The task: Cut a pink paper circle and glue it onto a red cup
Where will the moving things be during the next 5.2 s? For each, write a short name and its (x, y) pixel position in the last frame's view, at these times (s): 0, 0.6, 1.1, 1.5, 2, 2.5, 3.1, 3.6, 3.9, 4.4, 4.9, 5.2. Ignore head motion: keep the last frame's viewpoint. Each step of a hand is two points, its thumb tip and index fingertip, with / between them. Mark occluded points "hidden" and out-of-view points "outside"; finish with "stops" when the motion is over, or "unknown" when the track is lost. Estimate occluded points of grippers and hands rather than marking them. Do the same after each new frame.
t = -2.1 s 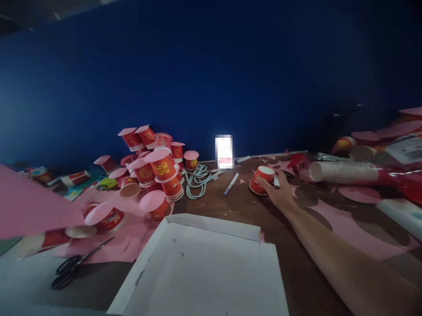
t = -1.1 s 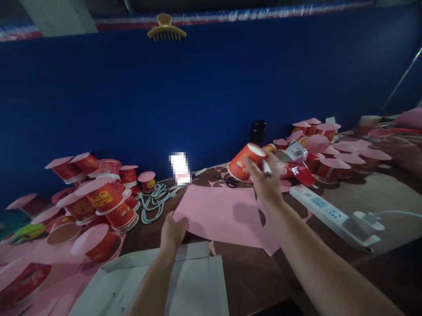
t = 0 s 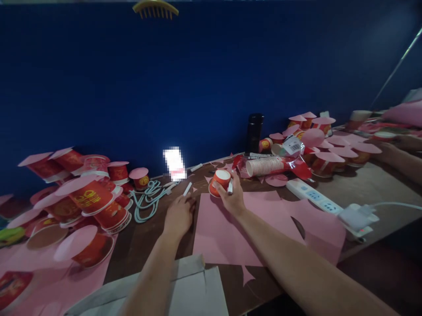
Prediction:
pink paper sheet: (234, 230) (242, 228) (229, 216) (227, 212) (227, 212) (229, 212) (226, 202) (217, 204) stops
red paper cup: (220, 183) (219, 182) (202, 179) (195, 191) (186, 197) (165, 194) (183, 200) (194, 212) stops
white marker with dark end: (230, 187) (230, 183) (212, 180) (206, 191) (200, 197) (204, 213) (205, 195) (215, 190) (216, 190) (216, 189) (217, 189) (219, 184)
slim white pen: (187, 190) (170, 193) stops
left hand: (189, 205)/(192, 199) (222, 226)/(221, 206) (202, 209)/(201, 200) (185, 195)/(182, 185) (191, 200)/(184, 188) (171, 194)/(159, 189) (187, 201)/(180, 189) (197, 213)/(194, 198) (198, 214)/(194, 199) (198, 215)/(194, 200) (197, 215)/(193, 194) (194, 211)/(191, 194)
right hand: (217, 183)/(226, 171) (216, 180)/(225, 170) (198, 179)/(206, 168) (191, 198)/(196, 180) (188, 210)/(190, 186) (197, 218)/(197, 206) (200, 195)/(198, 185) (208, 189)/(204, 181) (208, 188)/(204, 182) (208, 188)/(205, 183) (209, 187)/(206, 183) (210, 183)/(210, 182)

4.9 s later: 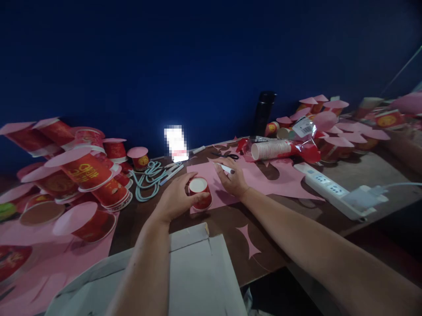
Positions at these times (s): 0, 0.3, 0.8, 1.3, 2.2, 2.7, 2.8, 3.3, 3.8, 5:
white marker with dark end: (226, 169) (229, 163) (234, 189) (212, 212) (211, 211) (214, 207) (215, 205) (219, 196) (222, 189) (226, 176)
right hand: (217, 166)/(213, 163) (219, 162)/(219, 161) (223, 189)/(221, 186) (207, 217)/(200, 212) (206, 216)/(201, 210) (210, 210)/(206, 208) (211, 209)/(207, 208) (217, 199)/(214, 200) (219, 193)/(218, 197) (221, 181)/(224, 186)

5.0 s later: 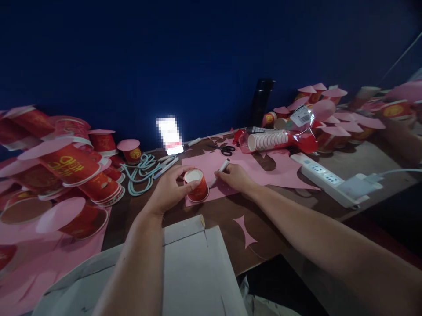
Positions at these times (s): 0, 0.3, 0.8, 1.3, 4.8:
white marker with dark end: (222, 168) (220, 167) (216, 163) (212, 162) hidden
right hand: (217, 172)/(220, 178) (215, 171)/(220, 176) (211, 168)/(217, 175) (209, 166)/(214, 172) (179, 165)/(177, 159)

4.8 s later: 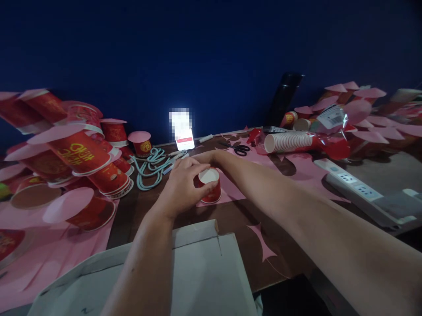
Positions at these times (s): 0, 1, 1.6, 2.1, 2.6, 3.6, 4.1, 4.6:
pink paper sheet: (239, 180) (239, 180) (239, 180) (239, 180) (239, 180) (239, 180) (239, 173) (248, 169)
red paper cup: (210, 184) (161, 172) (153, 178) (152, 183) (149, 184) (142, 185) stops
white marker with dark end: hidden (235, 166) (236, 165) (235, 166) (235, 157) (236, 137) (239, 133) (239, 133)
black-handled scissors: (240, 150) (240, 150) (240, 150) (240, 150) (240, 150) (237, 149) (234, 158) (231, 157)
left hand: (217, 182)/(213, 168) (168, 164)/(158, 158) (159, 167)/(140, 168) (161, 175)/(156, 166) (178, 164)/(175, 156) (201, 178)/(193, 176) (199, 176)/(196, 179) (207, 171)/(207, 171)
right hand: (191, 161)/(189, 155) (229, 165)/(225, 160) (231, 166)/(226, 159) (229, 167)/(224, 160) (232, 159)/(228, 147) (244, 157)/(239, 149) (237, 161)/(232, 154) (235, 166)/(233, 152)

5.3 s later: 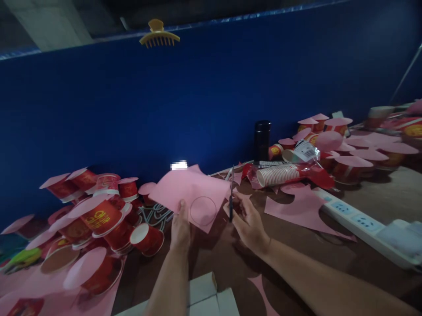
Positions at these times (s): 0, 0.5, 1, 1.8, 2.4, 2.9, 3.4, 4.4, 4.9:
pink paper sheet: (191, 193) (178, 188) (181, 194) (187, 194) (187, 193) (188, 193) (187, 193) (188, 195) (189, 197)
black-handled scissors: (231, 200) (217, 225) (212, 229) (218, 221) (219, 219) (219, 220) stops
left hand: (191, 210)/(185, 200) (191, 210)/(177, 201) (174, 207)/(173, 203) (176, 203)/(182, 200) (177, 203)/(182, 202) (178, 204)/(182, 201) (177, 204)/(182, 201) (176, 205)/(179, 201) (186, 201)/(185, 197)
right hand: (228, 208)/(229, 194) (209, 225)/(214, 219) (204, 236)/(209, 230) (209, 225)/(214, 222) (211, 220)/(215, 220) (212, 221)/(214, 221) (212, 221)/(214, 221) (210, 224)/(214, 222) (209, 225)/(213, 224)

